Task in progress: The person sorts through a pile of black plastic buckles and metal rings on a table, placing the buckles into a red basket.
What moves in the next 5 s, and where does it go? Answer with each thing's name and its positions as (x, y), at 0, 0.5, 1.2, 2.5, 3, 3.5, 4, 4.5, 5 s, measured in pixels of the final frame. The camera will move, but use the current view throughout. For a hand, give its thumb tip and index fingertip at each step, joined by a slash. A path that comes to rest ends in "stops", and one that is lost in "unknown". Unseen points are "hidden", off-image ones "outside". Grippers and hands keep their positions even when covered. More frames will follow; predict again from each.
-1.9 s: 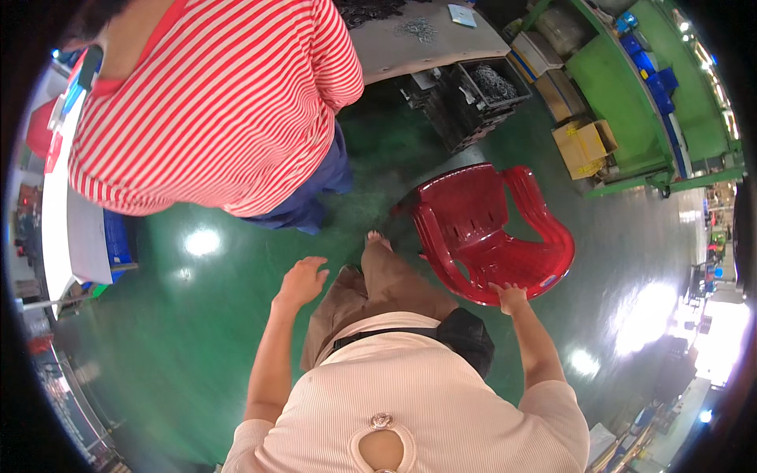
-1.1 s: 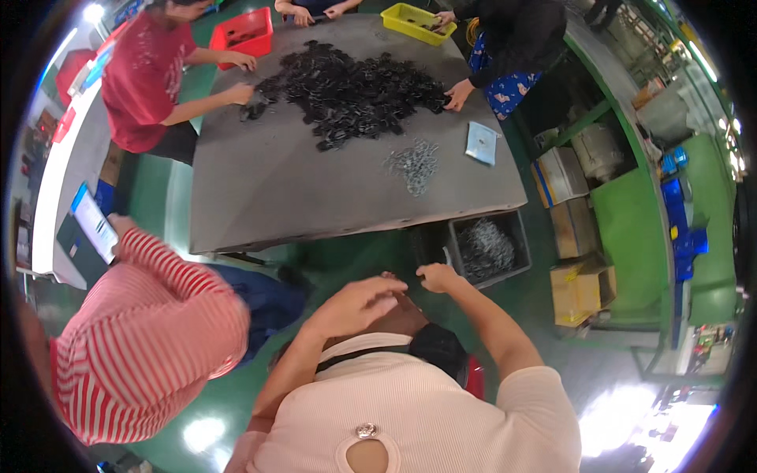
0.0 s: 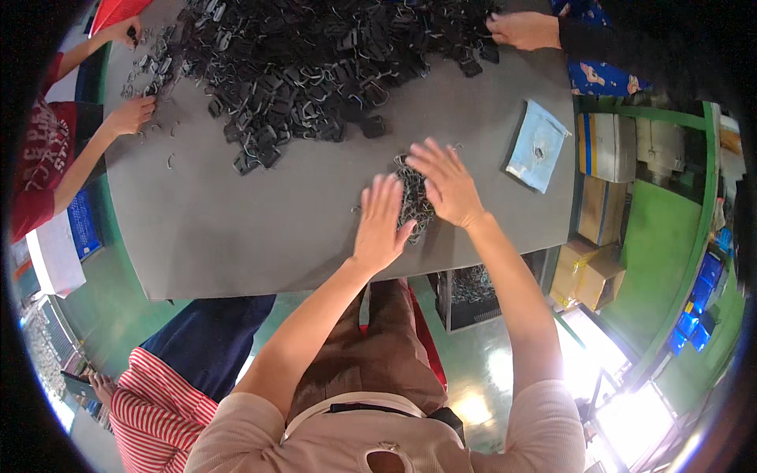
pile of metal rings: (412, 199) (411, 191) (503, 283) hidden hidden hidden hidden hidden hidden
left hand: (412, 220)/(395, 182) (421, 210)/(381, 162) (486, 305)/(500, 278) (346, 109)/(336, 99) (311, 150)/(310, 146) (322, 95)/(320, 104) (309, 107)/(312, 112) (355, 88)/(335, 77) (322, 98)/(312, 94)
right hand: (430, 183)/(413, 158) (408, 167)/(392, 151) (509, 282)/(506, 272) (355, 102)/(372, 85) (411, 125)/(408, 124) (394, 65)/(401, 55) (425, 90)/(418, 90) (385, 77)/(402, 60) (390, 108)/(406, 95)

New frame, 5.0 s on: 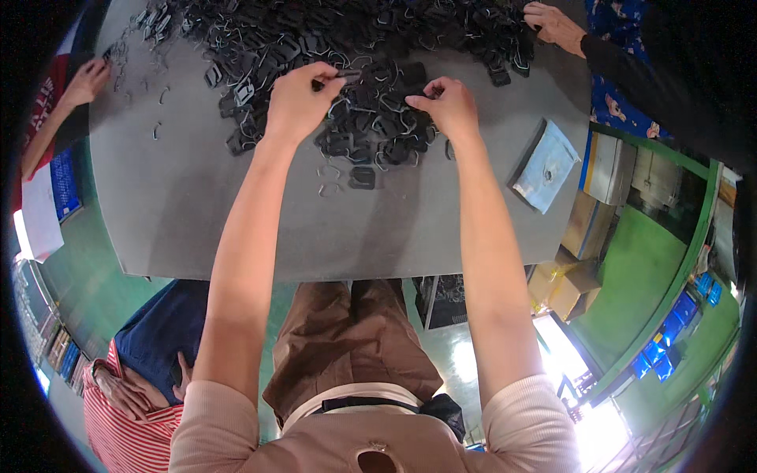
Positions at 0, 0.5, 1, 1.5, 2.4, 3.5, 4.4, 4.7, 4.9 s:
red plastic basket: hidden hidden hidden hidden hidden hidden (175, 17) (165, 206) (141, 236)
stack of black buckles: (322, 83) (355, 61) (328, 90) (350, 151) (271, 202) (160, 194) (152, 281) (139, 320) (145, 306)
left hand: (344, 83)/(331, 75) (375, 66)/(361, 59) (359, 92)/(354, 96) (356, 142)/(365, 124) (243, 182)/(255, 175) (152, 182)/(156, 183) (133, 279)/(131, 273) (123, 324)/(118, 317) (128, 307)/(124, 301)
right hand: (412, 102)/(430, 90) (418, 84)/(434, 62) (460, 153)/(472, 140) (449, 151)/(439, 137) (253, 176)/(254, 165) unknown

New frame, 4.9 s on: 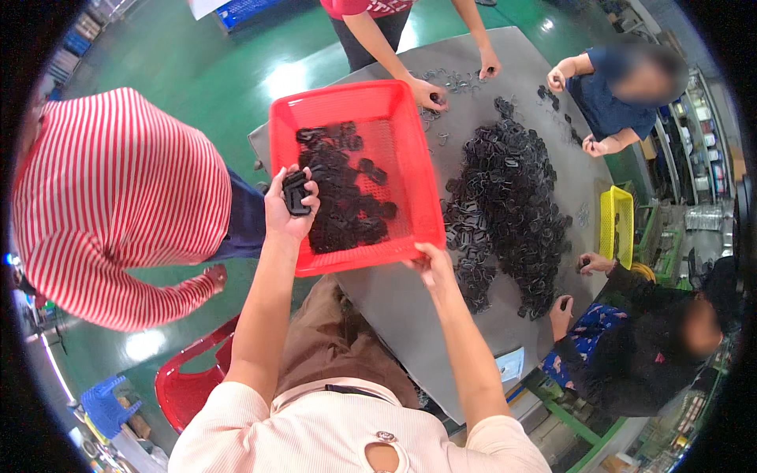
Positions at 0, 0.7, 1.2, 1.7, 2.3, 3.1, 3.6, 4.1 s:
red plastic basket: (355, 177) (340, 140) (346, 145) (338, 140) stops
handful of black buckles: hidden hidden hidden hidden (481, 311) (484, 320) (470, 250) (482, 285)
left hand: (282, 170)/(292, 167) (291, 158)/(264, 130) (288, 109)/(299, 83) (347, 105)/(351, 83) (454, 266)/(462, 259) (460, 277)/(462, 275) (434, 244)/(444, 238) (453, 227)/(457, 225)
right hand: (418, 243)/(415, 238) (414, 187)/(415, 186) (356, 219)/(367, 233) (421, 244)/(429, 241) (477, 307)/(483, 304) (483, 315)/(497, 299) (468, 256)/(473, 256) (490, 275)/(488, 273)

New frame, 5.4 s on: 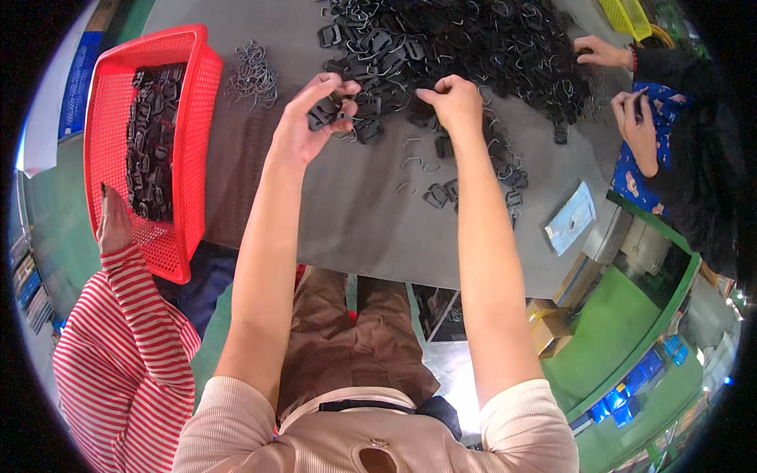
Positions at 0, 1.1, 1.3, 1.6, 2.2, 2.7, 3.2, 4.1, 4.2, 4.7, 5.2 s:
handful of black buckles: (328, 112) (153, 180) (169, 192) hidden hidden hidden hidden hidden hidden hidden hidden
handful of black buckles: (433, 97) (166, 138) hidden hidden hidden hidden hidden hidden hidden hidden hidden
handful of black buckles: hidden hidden hidden hidden (360, 113) (385, 109) (351, 90) (422, 133) (417, 140) (150, 175) hidden
handful of black buckles: hidden hidden hidden hidden (449, 149) (469, 132) (465, 131) (448, 147) (445, 147) (214, 147) hidden
left hand: (331, 78)/(338, 84) (149, 174)/(154, 161) (162, 187)/(163, 182) (198, 136)/(196, 121) (362, 107)/(364, 105) (388, 120)/(381, 95) (364, 98)/(359, 82) (428, 143)/(416, 121) (416, 140)/(406, 130) (154, 171)/(149, 165) (233, 138)/(233, 122)
right hand: (419, 97)/(439, 88) (167, 144)/(164, 130) (169, 181)/(170, 169) (243, 102)/(242, 90) (452, 153)/(451, 147) (449, 127)/(459, 129) (443, 130)/(454, 123) (443, 157)/(455, 139) (435, 160)/(450, 136) (214, 159)/(209, 137) (341, 124)/(338, 101)

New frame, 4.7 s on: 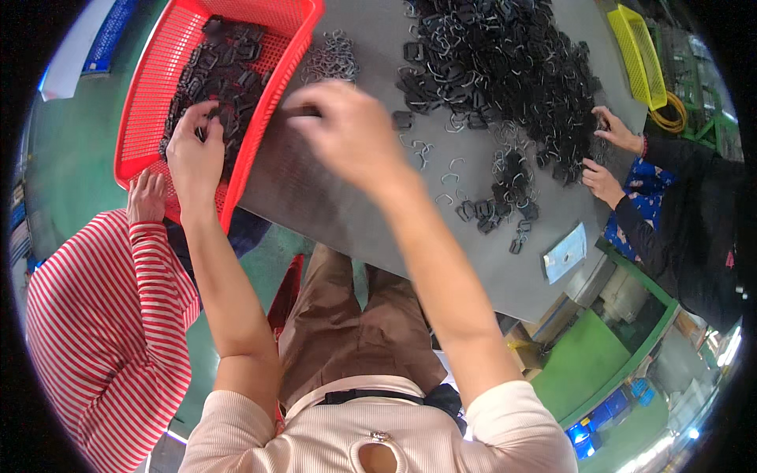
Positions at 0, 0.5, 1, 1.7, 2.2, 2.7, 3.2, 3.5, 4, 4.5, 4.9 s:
pile of metal rings: (331, 59) (331, 59) (331, 59) (331, 59) (331, 59) (331, 59) (331, 59) (331, 59) (331, 59) (339, 55) (345, 153)
handful of black buckles: hidden hidden hidden (539, 226) (520, 218) (539, 241) (537, 240) (523, 195) (219, 111) hidden hidden
left hand: (215, 117)/(209, 110) (326, 110)/(329, 95) (500, 158)/(506, 137) (500, 178)/(492, 160) (514, 182)/(504, 183) (520, 226)/(529, 205) (520, 209)/(518, 200) (487, 176)/(485, 169) (198, 128)/(198, 128) (338, 79)/(328, 52) (350, 181)/(338, 152)
right hand: (300, 123)/(300, 101) (424, 129)/(428, 109) (515, 203)/(523, 192) (542, 220)/(541, 215) (508, 217)/(515, 222) (543, 236)/(541, 241) (542, 236)/(538, 241) (528, 189)/(529, 187) (220, 119)/(222, 109) (346, 34)/(345, 21) (346, 168)/(342, 143)

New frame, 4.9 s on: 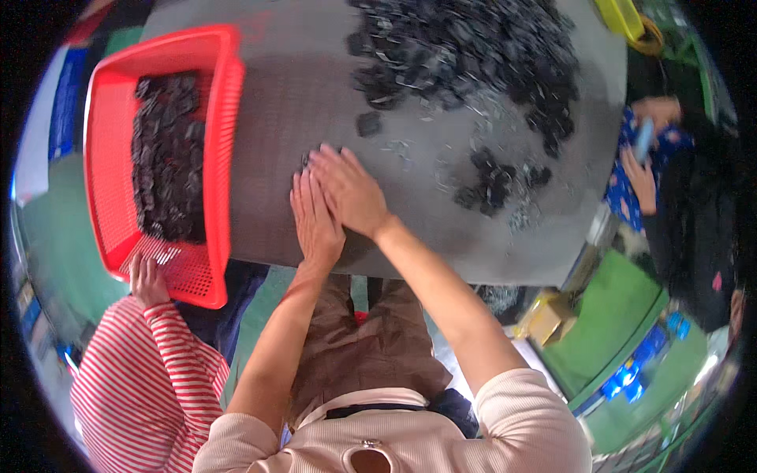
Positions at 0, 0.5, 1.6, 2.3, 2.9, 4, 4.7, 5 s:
pile of metal rings: (319, 175) (477, 234) (522, 251) (522, 251) (522, 251) (522, 251) (526, 253) (529, 269)
handful of black buckles: hidden hidden (529, 219) (497, 185) (465, 180) (125, 176) hidden hidden
left hand: (333, 201)/(312, 175) (465, 254)/(473, 227) (529, 221)/(530, 210) (501, 183)/(498, 176) (468, 167)/(469, 171) (127, 167)/(121, 165) (505, 267)/(519, 223) (511, 271)/(537, 240)
right hand: (325, 190)/(314, 165) (479, 246)/(487, 229) (549, 188)/(554, 179) (549, 175)/(543, 170) (499, 194)/(512, 178) (467, 188)/(481, 169) (520, 226)/(525, 211) (528, 252)/(533, 238)

